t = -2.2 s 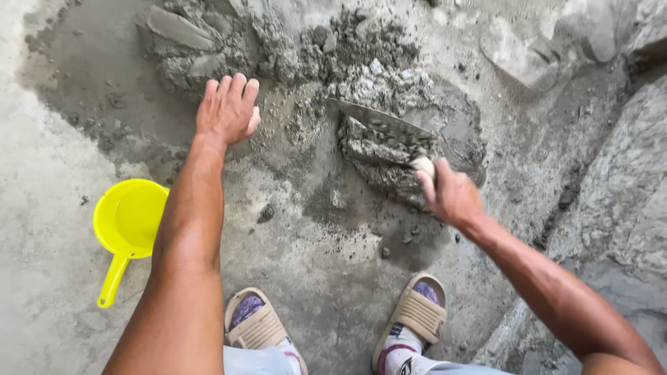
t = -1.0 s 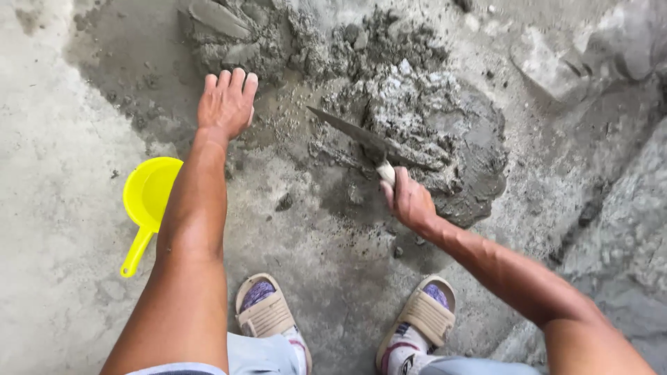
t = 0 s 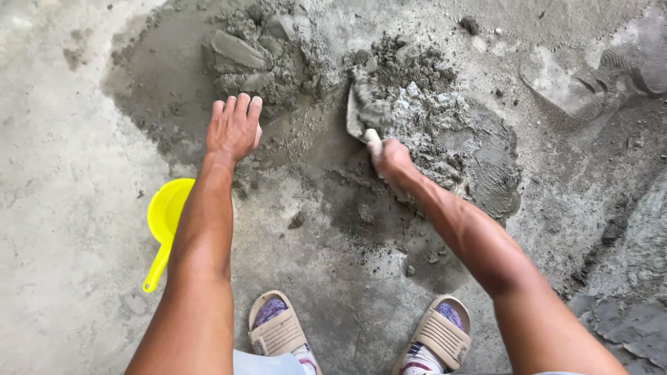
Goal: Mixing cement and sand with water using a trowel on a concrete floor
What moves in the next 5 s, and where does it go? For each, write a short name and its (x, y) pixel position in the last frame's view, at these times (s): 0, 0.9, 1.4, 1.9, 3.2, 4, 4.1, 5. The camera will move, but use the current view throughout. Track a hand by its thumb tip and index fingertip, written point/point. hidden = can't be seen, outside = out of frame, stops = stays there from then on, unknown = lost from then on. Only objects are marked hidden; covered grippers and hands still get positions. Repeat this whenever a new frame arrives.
steel trowel with wooden handle: (362, 117) (398, 108) (408, 129) (418, 163) (405, 70) (440, 126) (422, 119) (417, 118)
yellow plastic water dipper: (171, 214) (171, 214) (171, 214) (171, 214) (171, 214) (196, 205) (203, 211) (290, 143)
left hand: (253, 121)/(255, 98) (272, 136)/(275, 116) (265, 126)/(267, 103) (262, 125)/(263, 99) (202, 228)/(187, 197) (196, 227)/(188, 243) (204, 225)/(200, 242) (297, 171)/(280, 189)
right hand: (365, 152)/(373, 161) (413, 141)/(422, 152) (429, 157)/(440, 177) (434, 195)/(442, 210) (455, 61)/(464, 45) (474, 154)/(481, 155) (455, 145)/(460, 143) (463, 140)/(461, 137)

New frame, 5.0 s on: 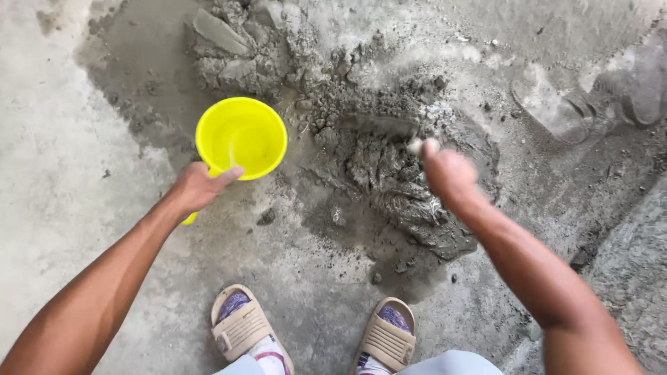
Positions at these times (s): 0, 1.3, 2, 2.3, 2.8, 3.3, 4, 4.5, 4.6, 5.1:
steel trowel with wooden handle: (388, 128) (457, 103) (397, 144) (383, 137) (412, 113) (382, 134) (343, 181) (420, 184) (413, 183) (423, 193)
yellow plastic water dipper: (241, 140) (283, 128) (198, 183) (184, 198) (129, 237) (153, 255) stops
left hand: (245, 171)/(227, 188) (272, 163)/(256, 175) (189, 208)/(174, 231) (173, 224)/(170, 238) (132, 263)/(138, 282) (200, 253)/(189, 242) (370, 254)/(371, 257) (409, 285)/(397, 254) (412, 281)/(391, 240) (413, 254)/(399, 241)
right hand: (432, 158)/(432, 154) (475, 129)/(484, 136) (423, 174)/(420, 156) (410, 162)/(402, 142) (448, 148)/(428, 125) (395, 184)/(400, 178) (338, 209)/(349, 212) (404, 219)/(392, 233) (394, 222)/(386, 238) (413, 209)/(397, 227)

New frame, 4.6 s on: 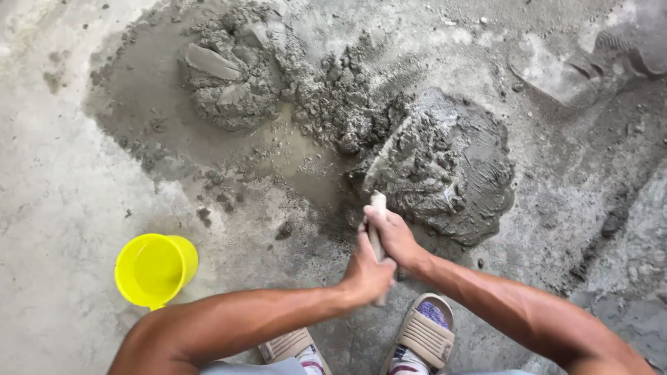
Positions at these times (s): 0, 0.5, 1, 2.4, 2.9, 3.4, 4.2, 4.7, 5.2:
steel trowel with wooden handle: (379, 169) (398, 179) (397, 176) (393, 179) (402, 176) (400, 197) (438, 209) (408, 196) (380, 167)
left hand: (390, 264)/(368, 228) (396, 239)/(381, 230) (384, 227)/(381, 227) (388, 253)/(375, 233) (395, 251)/(382, 235) (409, 290)/(399, 283) (413, 322)/(422, 301) (434, 244)/(425, 258) (362, 211)/(351, 217)
right hand: (367, 210)/(363, 226) (391, 196)/(379, 216) (379, 194)/(365, 219) (386, 194)/(370, 216) (388, 196)/(375, 219) (410, 226)/(409, 238) (471, 232)/(490, 244) (435, 248)/(430, 250) (467, 123)/(471, 103)

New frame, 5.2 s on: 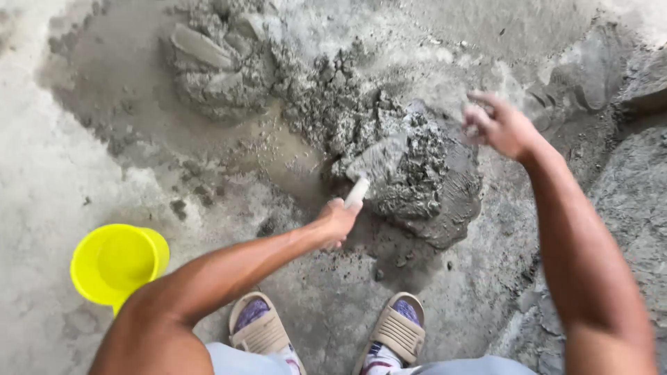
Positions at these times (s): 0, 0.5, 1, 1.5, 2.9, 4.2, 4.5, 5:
steel trowel with wooden handle: (373, 167) (304, 47) (329, 110) (354, 73) (369, 162) (372, 205) (353, 197) (357, 228)
left hand: (356, 210)/(343, 215) (299, 95)/(285, 92) (300, 157)/(296, 137) (331, 125)/(320, 100) (320, 231)/(314, 214) (304, 271)/(297, 252) (296, 260)/(289, 242) (302, 291)/(295, 274)
right hand: (461, 127)/(464, 108) (403, 128)/(402, 119) (408, 114)/(403, 104) (472, 102)/(464, 90) (326, 203)/(329, 203) (311, 246)/(314, 244) (299, 233)/(314, 246) (308, 268)/(310, 267)

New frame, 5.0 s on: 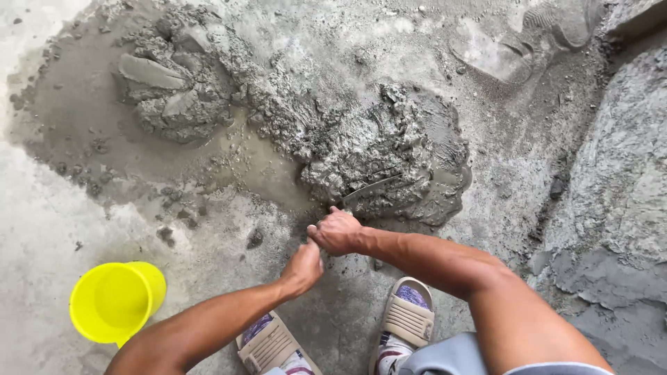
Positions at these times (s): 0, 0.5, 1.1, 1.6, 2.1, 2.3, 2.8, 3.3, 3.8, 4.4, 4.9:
steel trowel with wooden handle: (363, 193) (353, 176) (349, 174) (354, 183) (354, 185) (358, 172) (355, 170) (362, 182) (416, 181) (414, 184) (432, 178)
left hand: (320, 263)/(312, 250) (323, 257)/(312, 245) (323, 257)/(314, 255) (320, 255)/(309, 244) (316, 253)/(305, 241) (319, 255)/(308, 245) (318, 241)/(307, 226) (324, 251)/(312, 226) (427, 292)/(395, 270) (387, 345)/(385, 332) (358, 319)/(349, 300)
right hand: (322, 239)/(324, 239) (316, 231)/(320, 232) (313, 230)/(323, 232) (305, 227)/(324, 232) (315, 231)/(315, 229) (316, 230)/(317, 230) (317, 222)/(319, 218) (328, 227)/(326, 217) (415, 197)/(413, 208) (437, 207)/(449, 216) (451, 197)/(464, 208)

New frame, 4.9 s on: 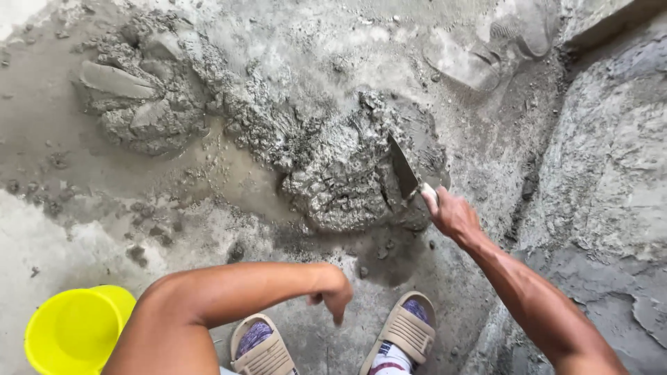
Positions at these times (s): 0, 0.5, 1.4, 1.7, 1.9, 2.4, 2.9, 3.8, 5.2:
steel trowel with wooden handle: (405, 173) (398, 170) (376, 158) (379, 171) (372, 143) (383, 136) (377, 140) (377, 135) (389, 114)
left hand: (334, 325)/(324, 304) (332, 271)/(319, 263) (367, 287)/(369, 268) (360, 300)/(363, 282) (356, 301)/(359, 282) (356, 306)/(358, 287) (354, 306)/(356, 287) (353, 308)/(356, 288) (359, 315)/(351, 300)
right hand: (425, 192)/(438, 202) (420, 188)/(432, 199) (395, 179)/(409, 187) (402, 194)/(420, 198) (387, 171)/(395, 182) (398, 157)/(405, 180) (397, 157)/(401, 177) (398, 159)/(401, 172) (407, 154)/(407, 165)

